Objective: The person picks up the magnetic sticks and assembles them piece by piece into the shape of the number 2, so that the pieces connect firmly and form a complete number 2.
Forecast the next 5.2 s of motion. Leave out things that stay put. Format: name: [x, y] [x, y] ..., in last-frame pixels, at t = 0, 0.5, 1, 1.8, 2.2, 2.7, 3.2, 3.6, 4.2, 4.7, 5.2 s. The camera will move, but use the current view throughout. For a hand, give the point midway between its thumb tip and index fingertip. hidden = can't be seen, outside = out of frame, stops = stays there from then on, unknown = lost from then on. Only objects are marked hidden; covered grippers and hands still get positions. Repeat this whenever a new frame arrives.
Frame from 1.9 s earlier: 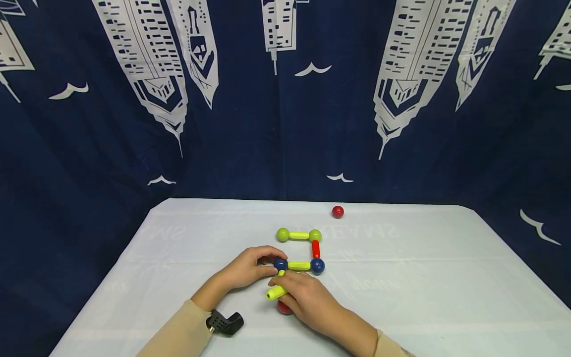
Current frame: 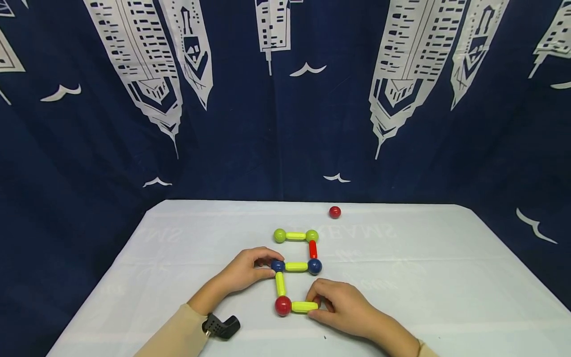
red magnetic ball: [335, 212] [335, 212] [335, 212] [335, 212] [335, 212] [335, 223] [331, 244] [337, 277] [327, 293] [326, 298] [327, 302]
left hand: [286, 266] [287, 267] [287, 268] [288, 267] [288, 268] [288, 268] [287, 266] [287, 267] [293, 305] [294, 312] [293, 311]
right hand: [313, 310] [311, 311] [311, 311] [343, 215] [339, 212] [337, 224] [334, 244] [338, 274] [328, 291] [328, 297] [328, 300]

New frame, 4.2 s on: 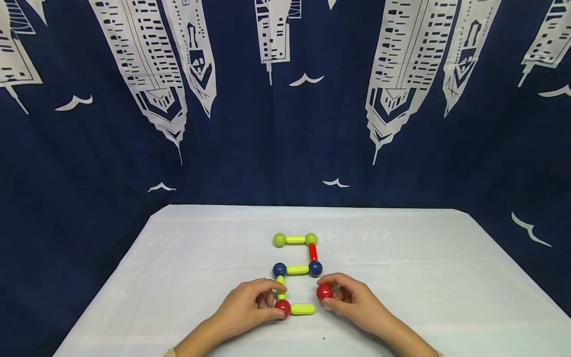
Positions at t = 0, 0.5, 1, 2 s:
red magnetic ball: [325, 293] [324, 297] [325, 301] [325, 306]
right hand: [326, 292] [326, 297] [327, 300] [327, 306]

